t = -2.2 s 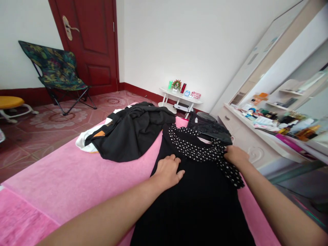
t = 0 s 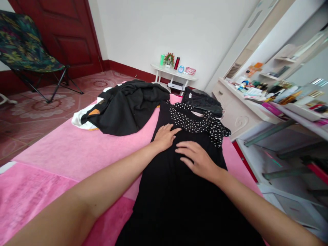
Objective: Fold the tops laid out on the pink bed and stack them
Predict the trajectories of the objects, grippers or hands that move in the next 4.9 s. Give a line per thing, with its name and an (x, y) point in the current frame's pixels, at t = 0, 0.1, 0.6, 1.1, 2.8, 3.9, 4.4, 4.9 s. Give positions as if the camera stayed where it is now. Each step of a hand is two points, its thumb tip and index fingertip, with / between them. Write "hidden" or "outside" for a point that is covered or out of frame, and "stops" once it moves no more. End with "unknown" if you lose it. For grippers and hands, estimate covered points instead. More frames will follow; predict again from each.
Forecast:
black top with polka-dot sleeves: (184, 174) (185, 175) (189, 172) (189, 173) hidden (189, 157) (189, 160) (187, 163)
left hand: (174, 136)/(180, 129) (176, 136)/(180, 129) (181, 127)/(181, 123) (169, 145)/(179, 139) unknown
right hand: (184, 157)/(176, 150) (183, 179)/(172, 169) (189, 190)/(179, 188) (194, 204)/(172, 199) unknown

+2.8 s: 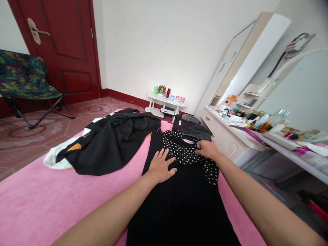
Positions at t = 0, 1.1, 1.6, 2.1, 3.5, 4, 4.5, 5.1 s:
black top with polka-dot sleeves: hidden (180, 200) (177, 211) (177, 213) (177, 211) (177, 222) outside (184, 245)

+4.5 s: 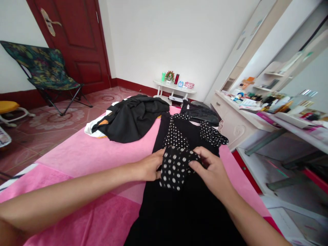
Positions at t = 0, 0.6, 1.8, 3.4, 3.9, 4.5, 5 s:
black top with polka-dot sleeves: (184, 176) (187, 174) (185, 159) (190, 162) (185, 170) (182, 177) (181, 171)
right hand: (188, 162)/(189, 164) (188, 207)/(190, 203) (176, 147)/(178, 137) (243, 129)/(240, 128) (212, 111)/(204, 108) (229, 212)/(225, 198) (221, 197)/(212, 190)

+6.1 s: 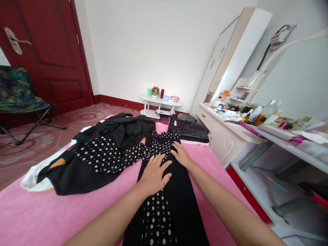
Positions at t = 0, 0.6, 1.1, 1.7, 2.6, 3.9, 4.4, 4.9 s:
black top with polka-dot sleeves: (165, 195) (165, 218) (164, 244) (158, 224) (159, 212) (160, 213) (160, 208) (162, 202)
left hand: (170, 174)/(172, 162) (170, 175)/(171, 163) (163, 209)/(169, 189) (125, 207)/(138, 197) (64, 176)/(63, 176) (151, 172)/(152, 169) (158, 151)/(159, 152) (162, 154)/(159, 158)
right hand: (172, 151)/(171, 145) (173, 160)/(174, 152) outside/(183, 214) (158, 174)/(152, 171) (161, 170)/(157, 170) (162, 167)/(160, 165) (162, 199)/(158, 182) (171, 158)/(172, 153)

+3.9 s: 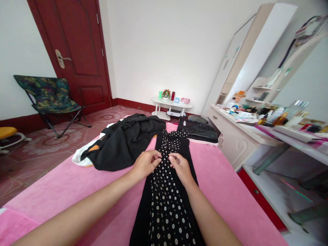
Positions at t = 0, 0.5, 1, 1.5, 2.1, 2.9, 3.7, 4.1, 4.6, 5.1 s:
black top with polka-dot sleeves: (168, 191) (168, 188) (170, 186) (170, 186) (171, 182) (171, 196) (165, 205) (167, 200) (169, 199) (169, 189)
left hand: (161, 159)/(162, 158) (168, 145)/(168, 147) (171, 147)/(168, 152) (164, 153)/(162, 151) (164, 153)/(160, 158) (173, 163)/(172, 150) outside unknown
right hand: (170, 157)/(169, 156) (170, 179)/(167, 167) (179, 151)/(180, 148) (180, 146)/(179, 144) (177, 141)/(175, 140) (179, 159)/(177, 150) outside outside (187, 188)/(185, 191) (177, 222)/(174, 191)

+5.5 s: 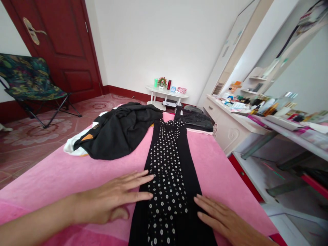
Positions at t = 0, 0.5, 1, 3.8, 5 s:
black top with polka-dot sleeves: (169, 179) (167, 190) (163, 163) (171, 140) (169, 141)
left hand: (126, 209)/(151, 196) (155, 200)/(152, 209) unknown
right hand: outside/(200, 217) (205, 235)/(201, 241) (182, 146)/(182, 146) unknown

